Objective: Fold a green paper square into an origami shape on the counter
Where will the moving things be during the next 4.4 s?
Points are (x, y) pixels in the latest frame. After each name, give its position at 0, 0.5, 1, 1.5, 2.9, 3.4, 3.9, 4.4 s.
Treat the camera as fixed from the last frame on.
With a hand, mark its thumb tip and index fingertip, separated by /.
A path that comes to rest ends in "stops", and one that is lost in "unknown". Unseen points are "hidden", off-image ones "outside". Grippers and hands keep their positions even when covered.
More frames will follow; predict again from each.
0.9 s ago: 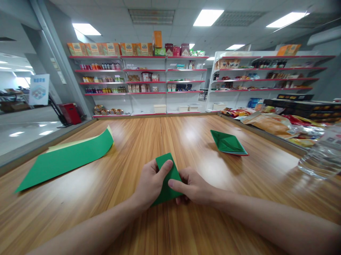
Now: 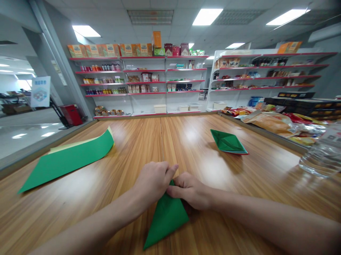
green origami paper: (167, 211) (163, 197) (167, 181) (167, 171) (177, 178) (172, 162) (169, 161) (163, 188)
left hand: (179, 166)/(167, 181) (164, 151)/(157, 169) (164, 146)/(160, 165) (163, 149)/(167, 158) (163, 156)/(168, 164) (163, 154)/(165, 155) (159, 148)/(159, 151) (161, 151)/(154, 172)
right hand: (166, 190)/(181, 203) (165, 185)/(180, 205) (171, 178)/(179, 192) (171, 171)/(176, 181) (180, 168)/(170, 166) (173, 170)/(171, 171) (171, 170)/(179, 188) (165, 206)/(177, 217)

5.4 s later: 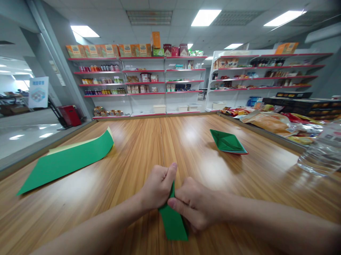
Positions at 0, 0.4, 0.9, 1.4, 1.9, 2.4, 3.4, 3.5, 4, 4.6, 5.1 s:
green origami paper: (171, 213) (169, 209) (165, 205) (161, 199) (160, 196) (163, 199) (167, 216) (167, 220) (164, 216) (163, 203) (170, 157)
left hand: (175, 163)/(167, 184) (172, 161)/(163, 181) (168, 159)/(159, 178) (163, 157)/(153, 176) (157, 156)/(150, 175) (160, 157)/(154, 176) (169, 162)/(162, 180) (173, 164)/(167, 184) (174, 162)/(165, 179) (168, 157)/(162, 172) (167, 154)/(164, 150)
right hand: (170, 206)/(191, 215) (171, 211)/(192, 217) (170, 218)/(182, 229) (169, 216)/(183, 233) (171, 217)/(183, 232) (167, 206)/(184, 222) (165, 199)/(186, 235) (168, 206)/(191, 237) (160, 217)/(179, 250) (161, 222)/outside (181, 153)/(186, 172)

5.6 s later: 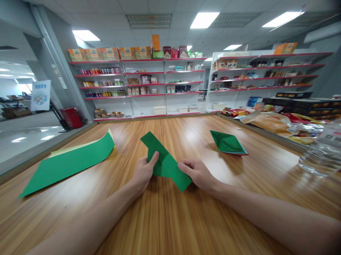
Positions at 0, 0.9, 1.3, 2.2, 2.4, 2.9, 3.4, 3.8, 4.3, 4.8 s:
green origami paper: (165, 164) (171, 173) (170, 174) (173, 169) (172, 168) (176, 175) (174, 187) (174, 193) stops
left hand: (159, 152)/(163, 161) (174, 164)/(172, 151) (175, 164)/(177, 156) (168, 165)/(173, 156) (165, 166)/(171, 158) (162, 177)/(172, 159) (169, 164)/(170, 167) (168, 169)/(168, 173) (166, 168)/(163, 177) (171, 167)/(174, 173)
right hand: (177, 164)/(182, 175) (175, 178)/(173, 178) (172, 177)/(173, 173) (180, 168)/(172, 155) (183, 166)/(174, 155) (187, 174)/(174, 151) (188, 181)/(169, 159) (192, 187)/(167, 170) (194, 194)/(163, 186) (171, 191)/(169, 189)

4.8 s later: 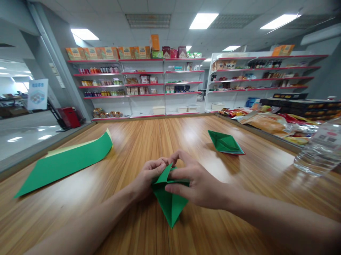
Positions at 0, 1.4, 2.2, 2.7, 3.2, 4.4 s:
green origami paper: (170, 193) (176, 203) (179, 183) (173, 174) (177, 183) (180, 187)
left hand: (168, 166)/(171, 172) (174, 177)/(176, 176) (170, 180)/(171, 161) (168, 170)/(170, 157) (170, 175)/(178, 160) (173, 180)/(181, 165)
right hand: (168, 189)/(166, 187) (176, 178)/(185, 185) (177, 170)/(183, 178) (184, 155)/(176, 158) (178, 165)/(178, 176) (179, 169)/(182, 174)

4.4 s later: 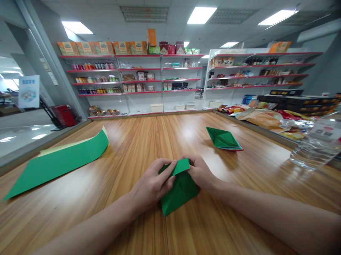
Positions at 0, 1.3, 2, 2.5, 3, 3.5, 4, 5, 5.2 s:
green origami paper: (178, 185) (165, 181) (170, 180) (166, 181) (165, 176) (171, 168) stops
left hand: (172, 178)/(180, 162) (160, 156)/(157, 172) (178, 194)/(178, 172) (169, 184)/(170, 165) (166, 180)/(167, 162) (159, 172)/(165, 163) (169, 190)/(172, 172) (168, 187)/(172, 178) (168, 186)/(171, 178)
right hand: (178, 166)/(181, 171) (174, 168)/(177, 177) (178, 169)/(185, 176) (167, 204)/(166, 171) (164, 214)/(163, 178) (168, 201)/(157, 181) (170, 187)/(169, 165) (178, 163)/(170, 155) (178, 157)/(173, 153)

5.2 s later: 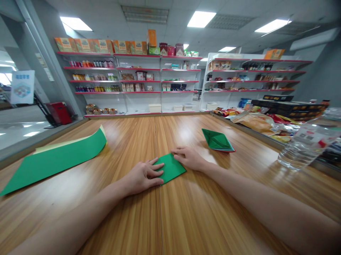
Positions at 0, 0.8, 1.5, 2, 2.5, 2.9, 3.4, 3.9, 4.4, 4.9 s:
green origami paper: (168, 169) (162, 169) (163, 161) (161, 163) (165, 170) (165, 170) (165, 172) (164, 167) (163, 164) (165, 166)
left hand: (164, 184)/(167, 176) (154, 157)/(154, 163) (153, 156)/(156, 157) (151, 156)/(153, 157) (158, 169)/(162, 168) (158, 170)/(161, 171) (159, 171)/(162, 172) (154, 157)/(158, 158) (153, 158)/(161, 159) (157, 163)/(161, 160)
right hand: (174, 156)/(170, 153) (171, 162)/(179, 174) (178, 152)/(180, 172) (169, 165)/(173, 176) (174, 163)/(180, 176) (174, 164)/(176, 175) (173, 166)/(172, 174) (171, 166)/(173, 180) (166, 188)/(161, 167) (173, 158)/(170, 166)

